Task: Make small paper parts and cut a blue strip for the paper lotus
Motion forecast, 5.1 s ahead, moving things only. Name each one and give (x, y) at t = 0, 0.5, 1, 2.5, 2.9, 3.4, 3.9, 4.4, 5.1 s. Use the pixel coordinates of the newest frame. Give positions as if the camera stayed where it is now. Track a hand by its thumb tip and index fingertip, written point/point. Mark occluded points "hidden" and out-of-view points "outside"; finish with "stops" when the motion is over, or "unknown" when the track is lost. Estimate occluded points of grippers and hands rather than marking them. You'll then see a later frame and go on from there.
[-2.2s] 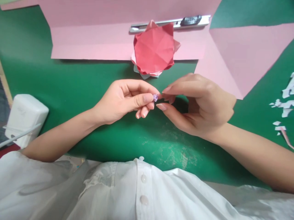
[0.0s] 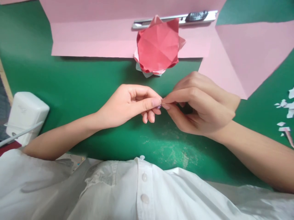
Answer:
left hand: (175, 97)/(162, 110) (168, 99)/(158, 103) (165, 102)/(156, 103) (158, 110)/(156, 106) (160, 112)/(158, 110) (158, 110)/(155, 103) (157, 110)/(156, 106) (156, 109)/(165, 104) (157, 113)/(157, 109)
right hand: (164, 98)/(164, 105) (165, 99)/(164, 105) (164, 101)/(167, 107) (164, 104)/(163, 111) (166, 104)/(163, 109) (160, 106)/(162, 105) (161, 105)/(162, 105) (161, 104)/(164, 107) (162, 106)/(165, 113)

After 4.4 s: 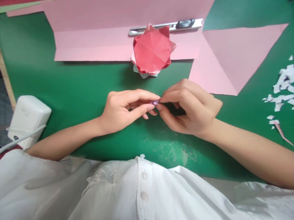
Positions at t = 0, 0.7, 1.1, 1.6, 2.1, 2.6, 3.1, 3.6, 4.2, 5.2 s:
left hand: (153, 107)/(161, 101) (154, 111)/(154, 107) (154, 106)/(154, 103) (152, 105)/(154, 101) (151, 106)/(154, 102) (153, 106)/(153, 105) (155, 102)/(150, 104) (158, 108)/(155, 107) (154, 109)/(155, 109) (152, 111)/(153, 112)
right hand: (158, 102)/(161, 104) (159, 104)/(162, 110) (158, 103)/(160, 105) (159, 101)/(160, 104) (158, 103)/(160, 106) (158, 102)/(160, 108) (156, 101)/(157, 106) (155, 107)/(162, 113) outside outside

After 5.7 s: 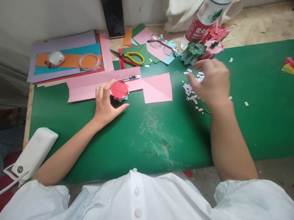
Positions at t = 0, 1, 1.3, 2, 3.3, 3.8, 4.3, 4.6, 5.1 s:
tiny purple paper piece: (128, 119) (113, 118) stops
red paper lotus: (119, 90) (103, 83) (105, 85) (125, 101) stops
pink paper square: (157, 88) (144, 100) (153, 86) (157, 82) (159, 79) stops
small orange paper strip: (127, 37) (127, 37) (127, 37) (127, 37) hidden (130, 45) (129, 65) (127, 96) (122, 126)
left hand: (127, 104)/(115, 82) (103, 85)/(98, 81) (104, 88)/(99, 81) (127, 110)/(124, 92) (109, 95)/(113, 91) (109, 95)/(113, 90) (110, 95)/(113, 91) (106, 94)/(109, 90) (119, 121)/(121, 123)
right hand: (189, 75)/(193, 66) (142, 113)/(141, 89) (155, 93)/(150, 93) (160, 90)/(151, 85) (117, 37)/(120, 32) (124, 41)/(125, 35) unknown

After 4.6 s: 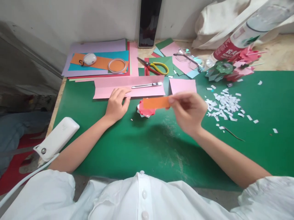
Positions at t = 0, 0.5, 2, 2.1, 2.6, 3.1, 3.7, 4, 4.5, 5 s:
small orange paper strip: (157, 103) (146, 131) (146, 141) stops
left hand: (129, 97)/(132, 94) (139, 124)/(139, 126) (145, 134)/(143, 140) (146, 135)/(143, 140) stops
right hand: (169, 97)/(172, 98) (155, 124)/(157, 125) (148, 137)/(149, 140) stops

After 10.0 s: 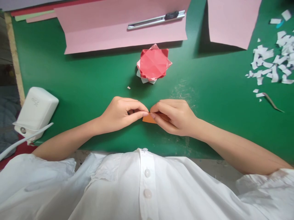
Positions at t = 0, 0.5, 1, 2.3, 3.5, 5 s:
small orange paper strip: (150, 119) (149, 120) hidden (172, 97) (169, 113) (170, 102)
left hand: (147, 113)/(147, 115) (147, 115)/(145, 117) (148, 117)/(145, 119) (151, 109)/(154, 109) (156, 118)/(148, 117) (154, 114)/(153, 113)
right hand: (153, 112)/(154, 117) (152, 113)/(154, 117) (152, 114)/(155, 120) (158, 107)/(155, 113) (156, 111)/(152, 118) (156, 109)/(152, 115)

